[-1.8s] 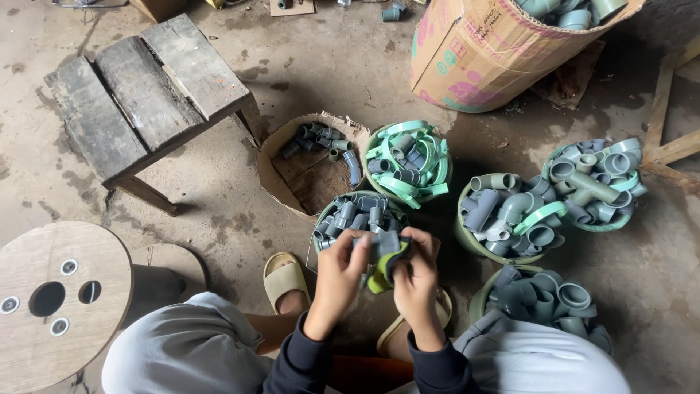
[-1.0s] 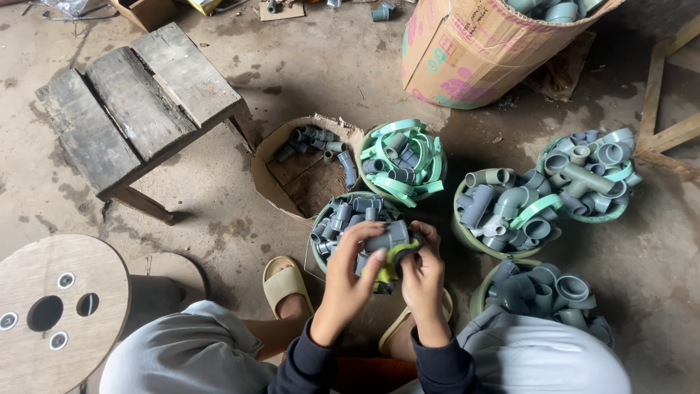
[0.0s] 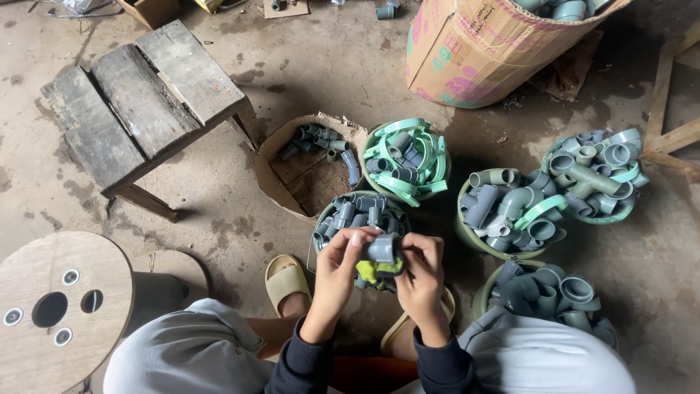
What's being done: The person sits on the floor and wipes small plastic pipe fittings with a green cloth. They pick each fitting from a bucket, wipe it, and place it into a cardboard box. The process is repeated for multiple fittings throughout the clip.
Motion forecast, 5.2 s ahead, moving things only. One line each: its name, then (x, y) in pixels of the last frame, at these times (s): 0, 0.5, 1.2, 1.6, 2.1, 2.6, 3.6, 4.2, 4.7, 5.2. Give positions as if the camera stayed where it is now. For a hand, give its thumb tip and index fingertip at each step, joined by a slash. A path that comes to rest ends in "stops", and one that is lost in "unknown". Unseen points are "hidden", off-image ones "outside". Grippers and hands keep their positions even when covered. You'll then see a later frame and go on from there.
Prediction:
green and dark grey cloth: (378, 269) (381, 268) (384, 277) (404, 276) (390, 276) (406, 269) (379, 276) (390, 245) (394, 269) (388, 275)
grey pipe coupling: (381, 248) (378, 246) (381, 251) (410, 248) (388, 250) (390, 252) (367, 269) (381, 245) (397, 246) (396, 247)
left hand: (361, 236)/(376, 237) (375, 248)/(374, 235) (374, 250)/(378, 240) (395, 269)/(407, 268) (377, 254)/(378, 239) (395, 260)/(396, 231) (353, 244)/(362, 211) (373, 241)/(381, 218) (377, 247)/(389, 249) (390, 255)/(386, 229)
right hand: (395, 252)/(395, 259) (388, 252)/(394, 254) (406, 257)/(404, 262) (431, 246)/(419, 242) (408, 258)/(410, 258) (417, 243)/(404, 241) (381, 254)/(371, 251) (394, 256)/(398, 235) (412, 251)/(419, 235) (400, 252)/(408, 250)

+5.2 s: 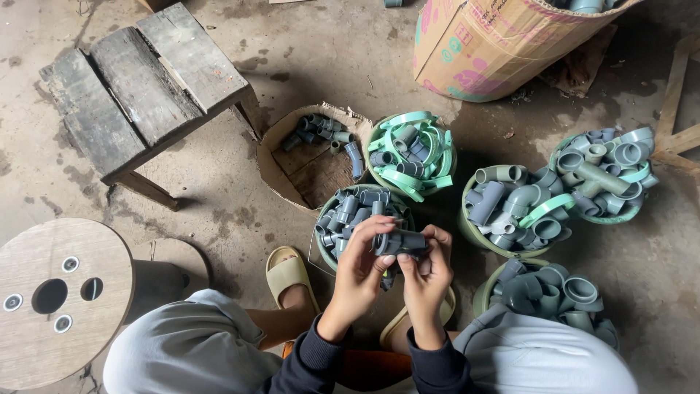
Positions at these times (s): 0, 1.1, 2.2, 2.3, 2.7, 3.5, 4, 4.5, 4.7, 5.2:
green and dark grey cloth: (392, 271) (424, 250) (438, 239) (436, 239) (394, 238) (422, 242) (397, 280) (388, 266) (389, 264) (398, 261)
grey pipe coupling: (400, 243) (392, 198) (405, 158) stops
olive green pipe coupling: (335, 147) (335, 147) (335, 147) (335, 147) (335, 147) (358, 151) (406, 242) (383, 223) (394, 235) (390, 234)
left hand: (395, 252)/(392, 225) (391, 206)/(380, 184) (378, 165)/(378, 165) (363, 165)/(363, 165) (330, 154)/(329, 144) (349, 150)/(351, 139) (406, 251)/(401, 229) (373, 220)/(372, 211) (390, 241)/(384, 222) (381, 239)/(377, 217)
right hand: (404, 249)/(412, 246) (463, 228)/(449, 225) (459, 219)/(456, 232) (458, 224)/(454, 232) (437, 225)/(433, 234) (423, 235)/(433, 216) (422, 239)/(427, 233) (386, 236)/(403, 227) (399, 242)/(410, 234) (397, 241)/(406, 239)

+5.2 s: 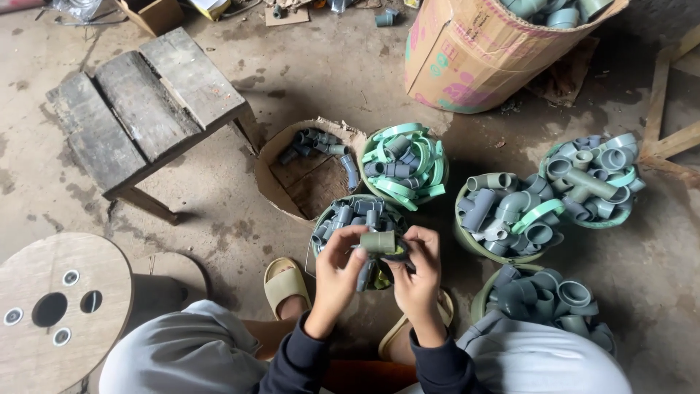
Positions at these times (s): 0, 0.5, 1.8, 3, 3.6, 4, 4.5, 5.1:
green and dark grey cloth: (387, 268) (396, 279) (358, 272) (389, 273) (386, 273) (383, 269) (381, 276) (385, 275)
olive green pipe coupling: (378, 242) (391, 258) (346, 249) (372, 257) (391, 245) (373, 251) (388, 244) (381, 250)
left hand: (370, 247)/(366, 226) (393, 262)/(393, 246) (324, 245)/(341, 226) (354, 247)/(366, 246) (382, 259)/(384, 245) (366, 250)/(365, 251) (382, 261)/(378, 252) (383, 265)/(368, 257)
right hand: (386, 248)/(394, 247) (412, 234)/(400, 239) (350, 277)/(362, 271) (370, 264)/(384, 270) (408, 245)/(401, 242) (371, 256)/(382, 264) (400, 250)/(406, 249) (397, 245)/(385, 253)

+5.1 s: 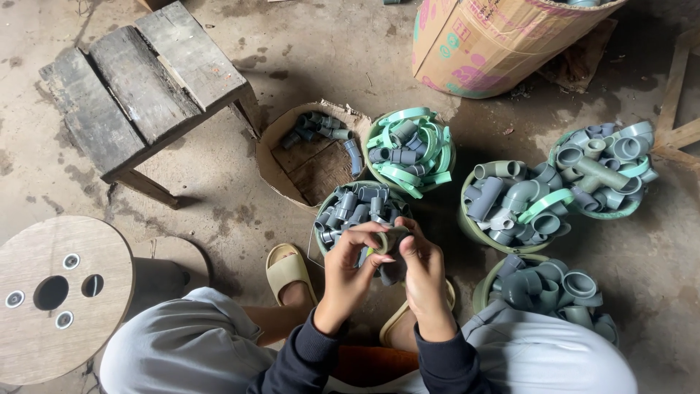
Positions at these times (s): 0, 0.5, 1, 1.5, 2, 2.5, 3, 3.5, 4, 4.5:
green and dark grey cloth: (390, 264) (407, 253) (373, 272) (385, 264) (381, 253) (409, 232) (409, 226) (410, 223) (386, 252) (403, 245)
olive green pipe coupling: (388, 239) (359, 238) (366, 244) (386, 240) (395, 230) (400, 159) (409, 143) stops
left hand: (389, 254)/(373, 245) (343, 242)/(345, 206) (340, 238)/(358, 217) (375, 246)/(374, 230) (388, 241)/(383, 219) (395, 160)/(390, 149) (403, 149)/(398, 131) (416, 220)/(406, 213) (377, 229)/(380, 226) (331, 155)/(330, 159)
right hand: (404, 234)/(391, 241) (409, 266)/(408, 247) (363, 252)/(371, 246) (390, 245)/(400, 245) (418, 229)/(412, 223) (437, 219)/(429, 220) (455, 206)/(451, 215) (430, 214)/(428, 213) (406, 249)/(397, 244) (401, 226)/(411, 207)

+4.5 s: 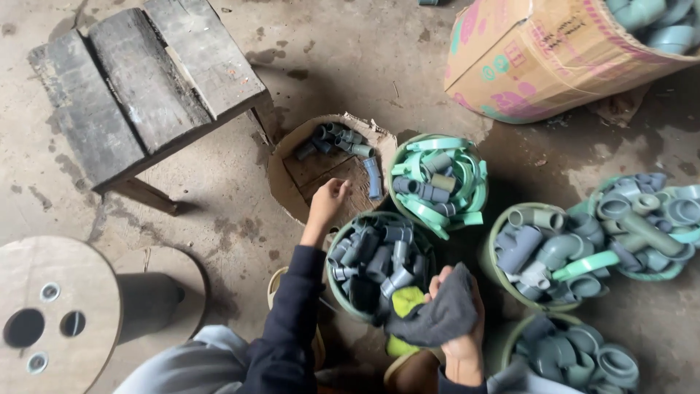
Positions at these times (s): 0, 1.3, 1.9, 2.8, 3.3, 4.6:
green and dark grey cloth: (435, 315) (458, 317) (426, 327) (424, 352) (443, 336) (406, 358)
blue-grey pipe adapter: (371, 167) (382, 255) (426, 344) (433, 343) (428, 350) (387, 331)
left hand: (355, 185)/(352, 187) (374, 254)/(372, 226) (429, 358)/(432, 336) (400, 349)/(411, 307) (436, 368)/(441, 344) (356, 328)/(385, 291)
right hand: (435, 292)/(448, 270) (459, 298)/(453, 283) (442, 325)/(435, 327) (455, 329)/(454, 342) (458, 322)/(457, 328) (407, 341)/(409, 350)

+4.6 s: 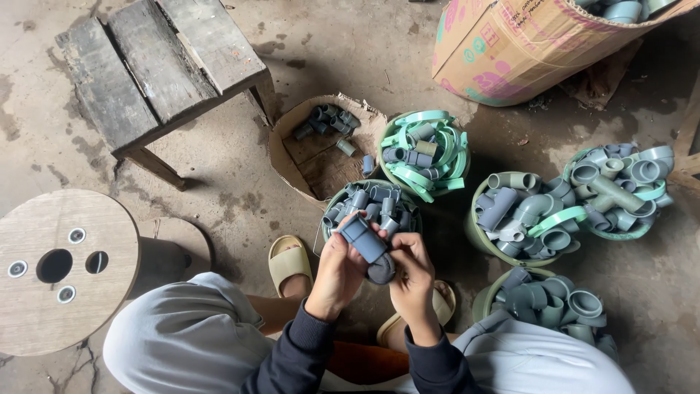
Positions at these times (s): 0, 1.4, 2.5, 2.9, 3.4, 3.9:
green and dark grey cloth: (382, 269) (408, 255) (391, 269) stops
blue-grey pipe adapter: (363, 239) (393, 248) (391, 237) (389, 237) (380, 236) (387, 244)
left hand: (337, 235)/(363, 213) (401, 265)/(397, 239) (382, 248)/(385, 229) (375, 244)/(375, 226) (361, 237)/(371, 220) (386, 256)/(383, 235)
right hand: (382, 255)/(384, 263) (419, 241)/(406, 237) (408, 240)/(406, 244) (403, 243)/(402, 245) (400, 246)/(400, 251) (396, 244)/(401, 250)

